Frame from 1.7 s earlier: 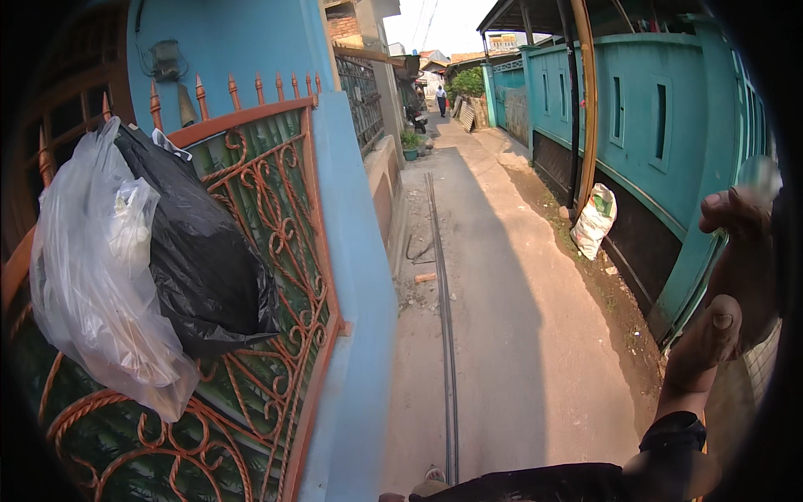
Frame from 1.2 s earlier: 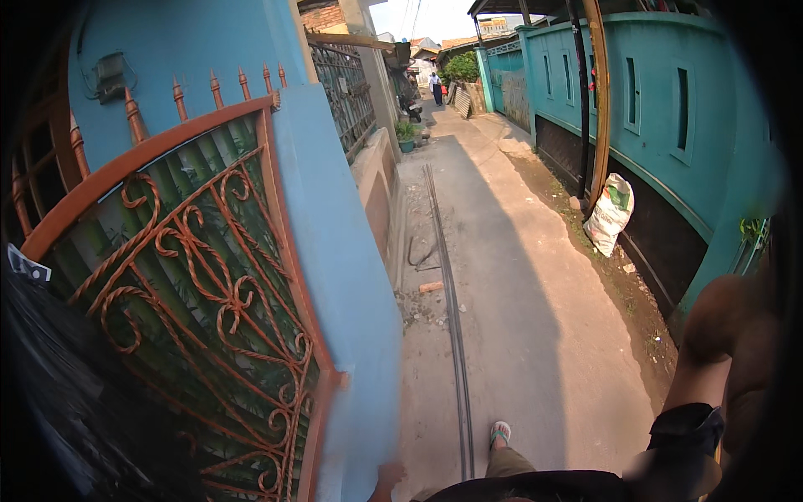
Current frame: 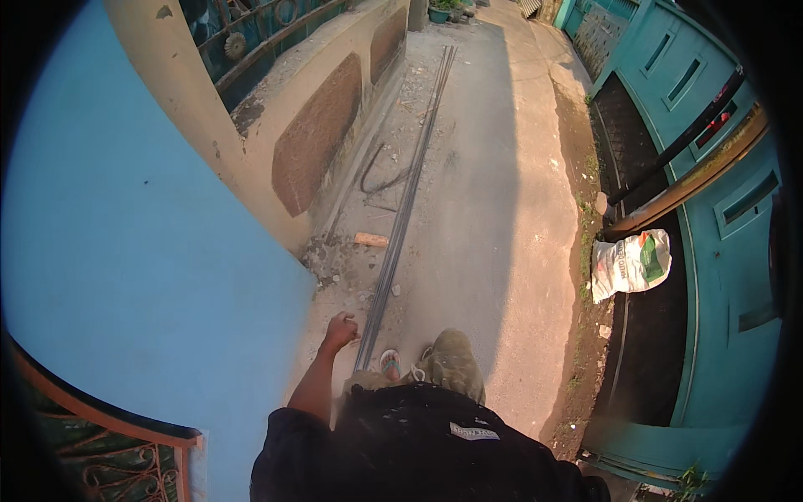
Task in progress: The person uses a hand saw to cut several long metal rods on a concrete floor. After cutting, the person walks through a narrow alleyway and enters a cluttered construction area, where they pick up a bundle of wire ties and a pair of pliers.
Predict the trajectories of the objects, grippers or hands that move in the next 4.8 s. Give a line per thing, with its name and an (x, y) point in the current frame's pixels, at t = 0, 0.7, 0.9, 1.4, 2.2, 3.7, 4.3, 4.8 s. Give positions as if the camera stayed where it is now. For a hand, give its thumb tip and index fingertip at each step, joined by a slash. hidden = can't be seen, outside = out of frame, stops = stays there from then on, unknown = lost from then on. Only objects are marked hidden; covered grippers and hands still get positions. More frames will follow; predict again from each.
left hand: (355, 323)/(354, 316) (400, 314)/(396, 314) (395, 305)/(394, 307) (273, 221)/(248, 250) (182, 192)/(174, 258) (421, 107)/(417, 113) (399, 60)/(396, 63) (438, 50)/(430, 55)
right hand: (477, 431)/(481, 424) (528, 172)/(526, 172) (511, 224)/(509, 228) (484, 173)/(482, 176) (480, 199)/(478, 199) (504, 90)/(505, 95) (495, 73)/(496, 75) outside

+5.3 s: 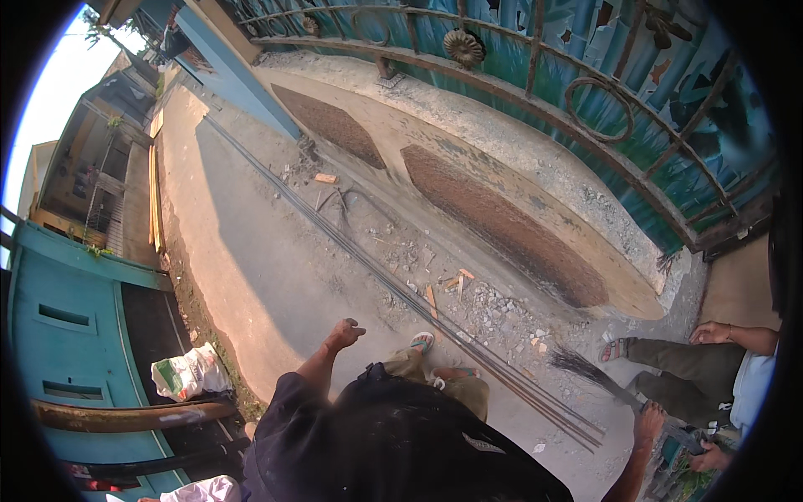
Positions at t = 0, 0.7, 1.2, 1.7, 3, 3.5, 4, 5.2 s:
long bundle of thin tie wire: (634, 402) (488, 125) (466, 101) (446, 97) (485, 130) (479, 119) (490, 133) hidden
left hand: (364, 332)/(356, 328) (327, 323)/(324, 321) (330, 294)/(325, 293) (372, 73)/(351, 84) (379, 80)/(356, 74) (372, 83)/(346, 80) (425, 322)/(418, 314) (621, 346)/(614, 346)
right hand: (638, 410)/(648, 406) (451, 135)/(481, 123) (435, 99)/(450, 93) (440, 97)/(457, 91) (495, 130)/(517, 128) (498, 149)/(521, 137) (492, 482)/(494, 487) (678, 356)/(675, 360)

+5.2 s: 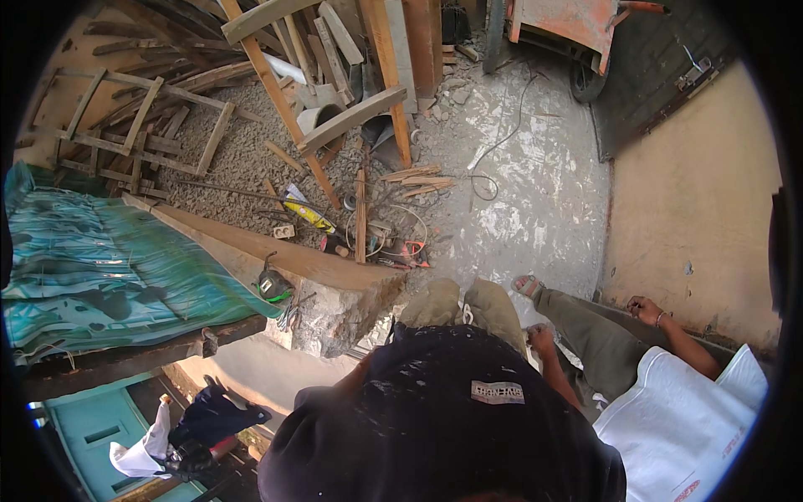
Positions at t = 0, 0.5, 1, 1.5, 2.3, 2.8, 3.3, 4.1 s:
left hand: (400, 351)/(397, 350) (426, 296)/(428, 295) (446, 185)/(451, 186) (482, 179)/(472, 188) (496, 174)/(485, 191) (477, 164)/(473, 182) (478, 165)/(474, 181) (408, 268)/(401, 272)
right hand: (532, 331)/(532, 334) (561, 174)/(562, 177) (567, 142)/(572, 144) (481, 81)/(484, 81) (340, 169)/(340, 166) (327, 169)/(320, 171) (321, 171)/(316, 170) (313, 165)/(308, 161)

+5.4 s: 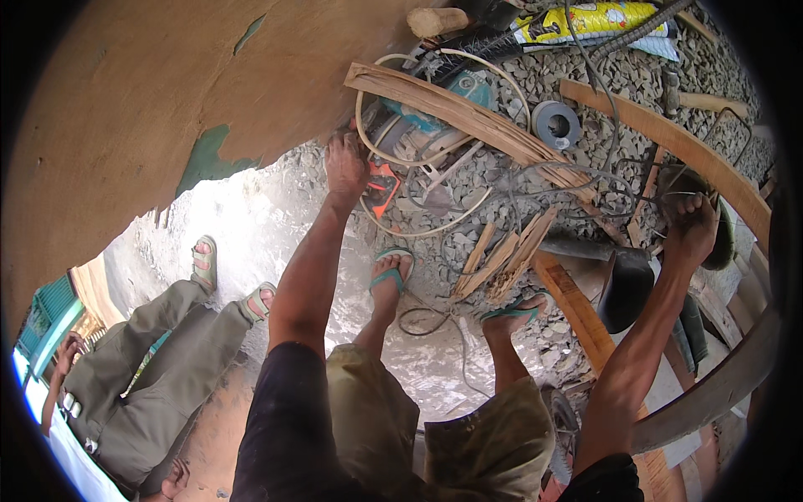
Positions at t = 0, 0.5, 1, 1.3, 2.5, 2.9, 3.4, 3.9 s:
red-handled pliers: (353, 131) (333, 191) (518, 343) (567, 348) (437, 399) (364, 412) (260, 364) (236, 360)
small bunch of bent rebar stirrups: (703, 163) (692, 240) (570, 309) (605, 299) (485, 382) (402, 379) (277, 358) (252, 356)
left hand: (364, 145)/(356, 134) (337, 207)/(338, 197) (517, 356)/(521, 333) (594, 350)/(599, 320) (472, 368)/(471, 374) (372, 402)/(381, 411) (286, 381)/(270, 376) (255, 395)/(240, 376)
right hand: (703, 198)/(703, 199) (695, 278)/(692, 263) (565, 359)/(568, 351) (591, 370)/(590, 347) (536, 417)/(525, 404) (650, 265)/(650, 251) (522, 404)/(539, 392) (462, 501)/(462, 494)

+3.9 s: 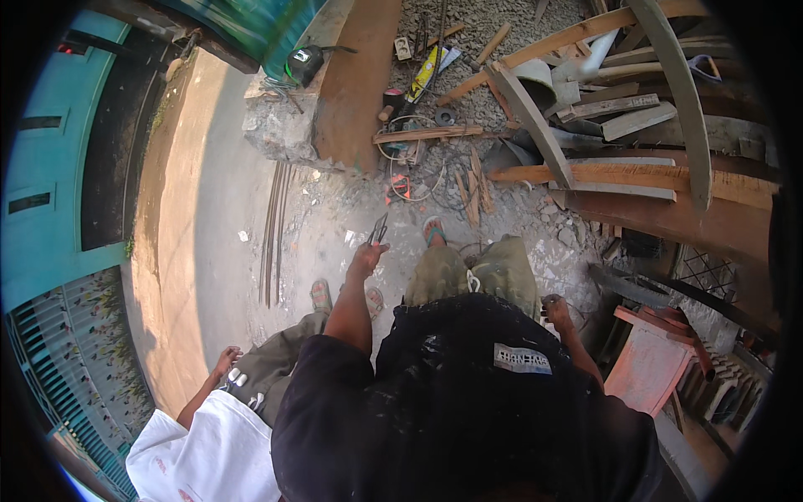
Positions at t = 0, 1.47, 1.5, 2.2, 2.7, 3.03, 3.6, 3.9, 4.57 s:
red-handled pliers: (375, 236) (535, 257) (541, 263) (630, 263) (657, 245) (649, 231) (647, 267) (648, 282) (656, 237)
small bunch of bent rebar stirrups: (381, 227) (557, 234) (565, 238) (642, 252) (644, 248) (639, 234) (636, 212) (617, 210) (591, 223)
left hand: (388, 246)/(378, 257) (542, 236)/(532, 251) (547, 237)/(538, 252) (634, 260)/(630, 265) (654, 250)/(647, 254) (650, 241)/(634, 233) (636, 222)/(623, 215) (620, 214)/(607, 206) (599, 228)/(587, 222)
right hand: (544, 298)/(544, 300) (527, 281)/(532, 270) (533, 279)/(537, 269) (623, 270)/(624, 265) (650, 260)/(655, 256) (642, 235)/(638, 238) (649, 267)/(642, 265) (649, 271)/(645, 276) (652, 235)/(655, 236)

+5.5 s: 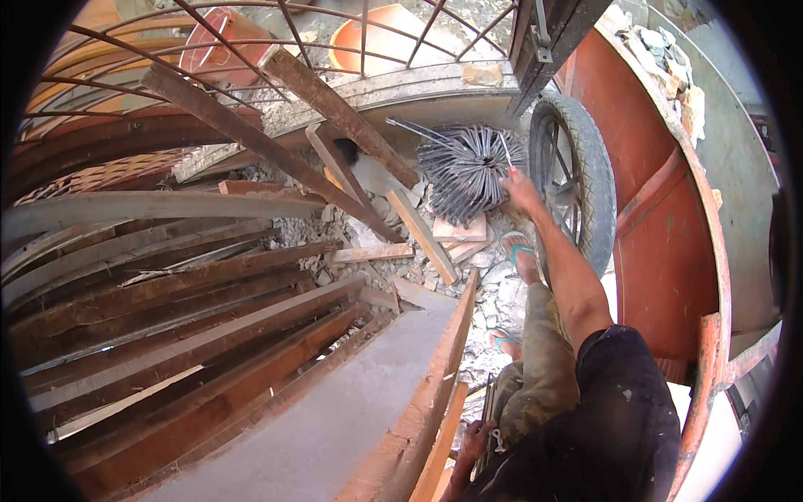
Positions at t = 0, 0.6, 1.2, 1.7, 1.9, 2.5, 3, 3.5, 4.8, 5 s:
red-handled pliers: (509, 164) (502, 141) (522, 195) (551, 278) (552, 250) (525, 375) hidden hidden (631, 395) (643, 390)
small bunch of bent rebar stirrups: (487, 404) (477, 409) (470, 409) (472, 424) (475, 424) (427, 469) outside (551, 480) outside outside
large bundle of steel stirrups: (470, 169) (464, 175) (486, 208) (498, 249) (506, 255) (512, 410) (518, 368) (518, 354) (582, 404) (600, 396)
tall brown wooden board: (420, 414) (420, 414) (420, 414) (420, 414) (420, 414) (420, 414) (420, 414) (380, 422) (427, 422) (458, 452)
left hand: (491, 423)/(487, 428) (479, 418)/(478, 421) (467, 424)/(472, 428) (478, 440)/(485, 443) (479, 441)/(487, 446) (457, 479)/(457, 479) outside (532, 488)/(517, 474) outside/(495, 499) outside/(533, 501)
right hand: (500, 179)/(507, 180) (490, 156)/(496, 155) (512, 203)/(520, 190) (542, 296)/(551, 282) (545, 273)/(554, 253) (505, 393)/(510, 365) (489, 391)/(488, 368) (498, 388)/(504, 364) (632, 395)/(615, 402) (647, 390)/(630, 393)

